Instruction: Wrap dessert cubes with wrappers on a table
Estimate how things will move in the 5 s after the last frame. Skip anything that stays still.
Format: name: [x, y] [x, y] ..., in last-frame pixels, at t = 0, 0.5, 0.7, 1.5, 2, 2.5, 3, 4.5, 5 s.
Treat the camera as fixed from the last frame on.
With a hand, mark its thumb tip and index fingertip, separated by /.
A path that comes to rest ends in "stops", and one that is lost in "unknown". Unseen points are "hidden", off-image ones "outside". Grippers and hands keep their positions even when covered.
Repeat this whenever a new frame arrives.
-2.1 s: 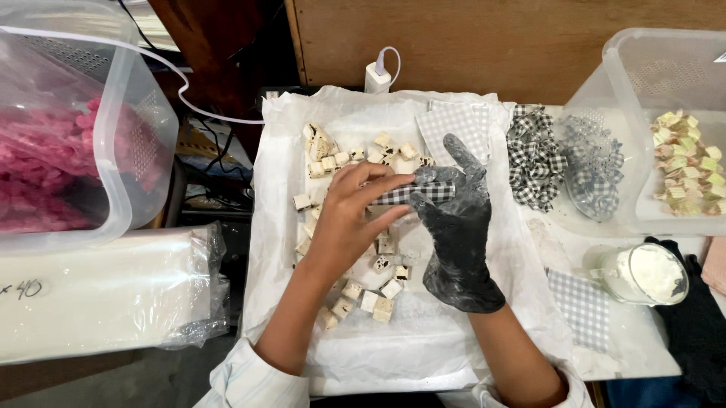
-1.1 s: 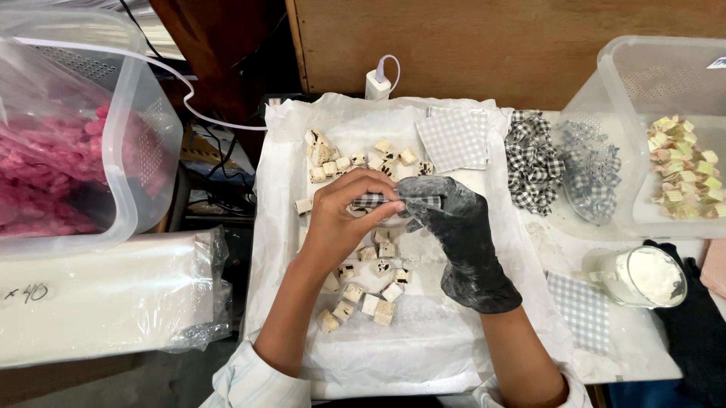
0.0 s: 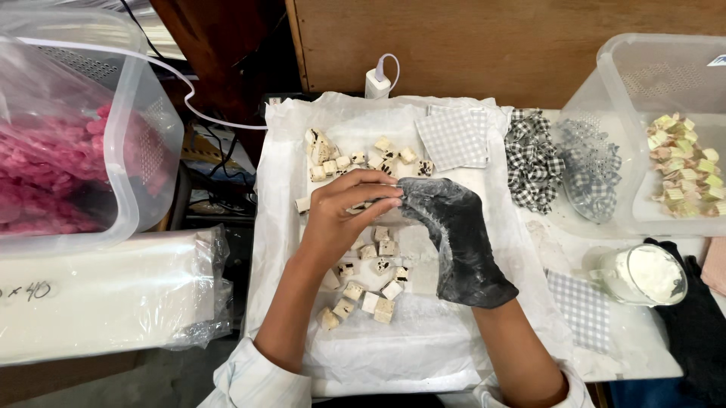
dessert cube in black-and-white checkered wrapper: [386, 202] [393, 195] [393, 196] [399, 207] [388, 192] [397, 199] [396, 193] [391, 191] [395, 202]
left hand: [396, 203]/[401, 193] [395, 206]/[403, 199] [397, 207]/[403, 199] [404, 216]/[412, 198] [400, 202]/[393, 171] [409, 213]/[401, 183] [408, 213]/[395, 166] [402, 206]/[376, 155] [404, 218]/[380, 161]
right hand: [399, 215]/[408, 198] [405, 216]/[407, 190] [404, 216]/[406, 192] [425, 201]/[415, 192] [402, 202]/[418, 192] [424, 200]/[434, 170] [412, 210]/[429, 176] [413, 196]/[439, 185] [427, 183]/[411, 180]

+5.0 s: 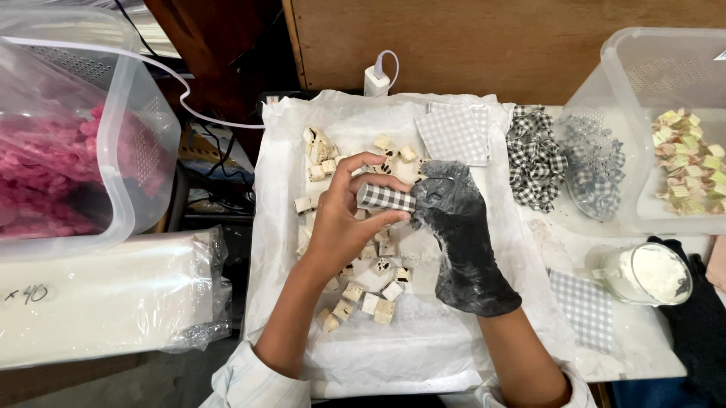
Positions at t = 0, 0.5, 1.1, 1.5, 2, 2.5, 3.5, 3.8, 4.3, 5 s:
right hand: [428, 181]/[412, 178] [445, 211]/[442, 197] [446, 199]/[445, 192] [420, 217]/[440, 193] [417, 205]/[427, 177] [419, 202]/[438, 191] [421, 212]/[447, 193] [422, 199]/[426, 170] [411, 201]/[430, 166] [433, 190]/[439, 174]

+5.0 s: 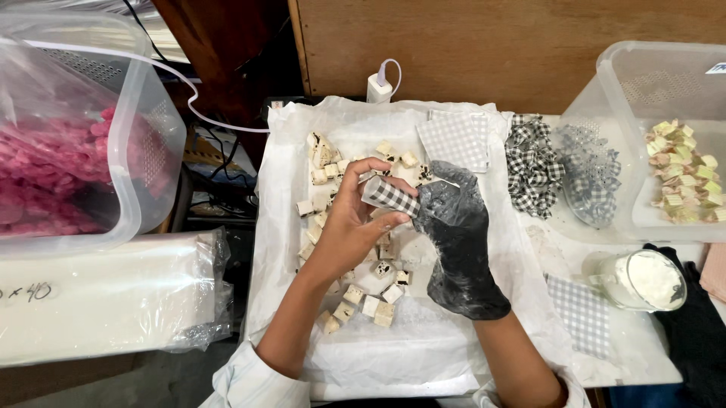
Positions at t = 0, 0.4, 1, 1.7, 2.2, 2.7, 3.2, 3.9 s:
dessert cube in black-and-white checkered wrapper: [399, 199] [399, 206] [396, 211] [399, 203] [400, 195] [400, 201] [397, 201] [388, 185]
left hand: [411, 218]/[391, 167] [408, 224]/[391, 171] [404, 225]/[388, 184] [399, 215]/[402, 188] [403, 217]/[408, 196] [410, 225]/[414, 199] [406, 221]/[409, 188] [393, 195]/[390, 165]
right hand: [432, 195]/[439, 180] [406, 210]/[424, 183] [414, 223]/[423, 194] [434, 202]/[427, 186] [426, 212]/[439, 189] [448, 235]/[457, 222] [425, 203]/[419, 183] [421, 213]/[428, 176]

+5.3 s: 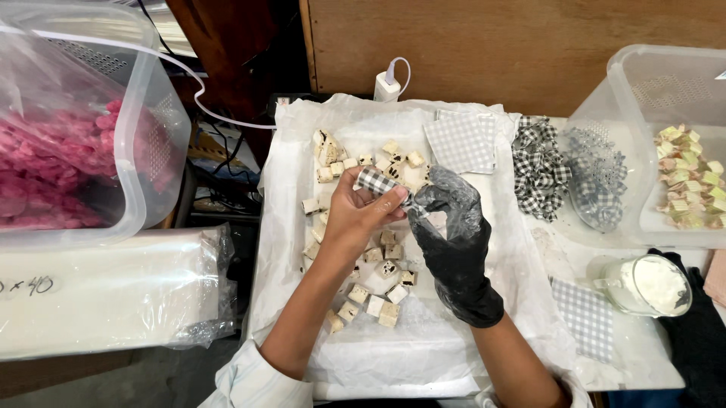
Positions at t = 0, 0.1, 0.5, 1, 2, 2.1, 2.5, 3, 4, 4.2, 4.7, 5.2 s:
dessert cube in black-and-white checkered wrapper: [388, 187] [389, 185] [396, 181] [420, 199] [420, 203] [416, 203] [399, 200] [397, 204] [396, 208] [395, 205] [395, 205] [401, 209]
left hand: [401, 194]/[377, 175] [401, 193]/[376, 172] [406, 196]/[400, 161] [398, 207]/[415, 159] [404, 212]/[416, 189] [408, 214]/[417, 189] [408, 206]/[412, 189] [411, 211]/[412, 197] [409, 219]/[410, 197] [405, 218]/[404, 195] [409, 222]/[407, 197] [412, 221]/[414, 198]
right hand: [409, 207]/[432, 184] [406, 206]/[423, 184] [406, 202]/[416, 186] [410, 206]/[433, 176] [423, 208]/[441, 182] [423, 210]/[440, 182] [411, 218]/[439, 183] [417, 213]/[434, 192] [451, 203]/[444, 203] [423, 216]/[430, 202] [417, 219]/[435, 207] [421, 223]/[420, 208]

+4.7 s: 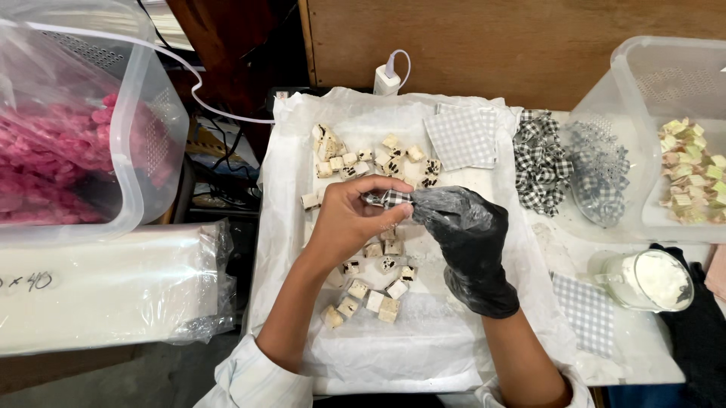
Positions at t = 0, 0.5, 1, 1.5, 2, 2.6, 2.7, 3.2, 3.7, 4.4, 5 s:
dessert cube in black-and-white checkered wrapper: [396, 199] [402, 203] [402, 208] [399, 205] [399, 203] [397, 201] [397, 202] [394, 202] [406, 200] [398, 204] [413, 203]
right hand: [419, 213]/[437, 202] [422, 218]/[422, 203] [424, 214]/[422, 195] [421, 215]/[433, 190] [414, 214]/[442, 185] [415, 208]/[433, 194] [418, 208]/[433, 196] [414, 207]/[430, 192] [468, 241]/[475, 222] [413, 215]/[433, 201] [433, 209]/[443, 187]

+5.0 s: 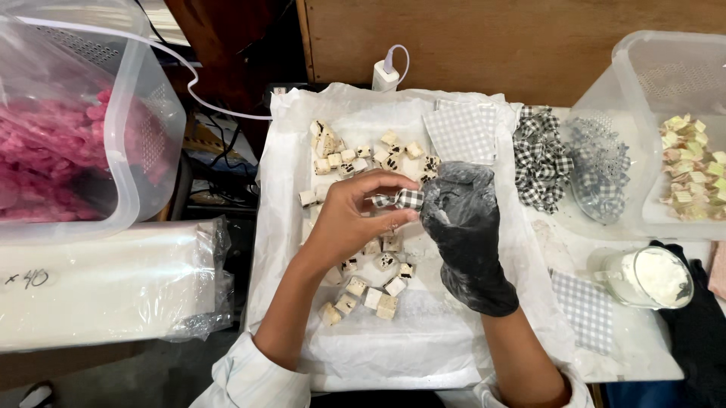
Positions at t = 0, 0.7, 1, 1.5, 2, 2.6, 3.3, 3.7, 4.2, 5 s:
dessert cube in black-and-white checkered wrapper: [407, 199] [392, 202] [390, 204] [396, 202] [398, 198] [397, 199] [403, 196] [397, 201] [409, 201] [400, 198]
left hand: [417, 219]/[416, 187] [410, 205]/[412, 193] [403, 202]/[406, 198] [411, 207]/[412, 191] [409, 204]/[411, 187] [405, 197]/[408, 192] [415, 209]/[414, 189] [406, 196]/[407, 192] [414, 218]/[419, 188] [412, 208]/[411, 189]
right hand: [427, 205]/[438, 182] [420, 214]/[439, 192] [417, 215]/[442, 188] [417, 206]/[428, 186] [422, 200]/[441, 191] [413, 201]/[431, 196] [430, 204]/[440, 195] [413, 206]/[426, 195] [426, 206]/[451, 186] [421, 198]/[435, 188]

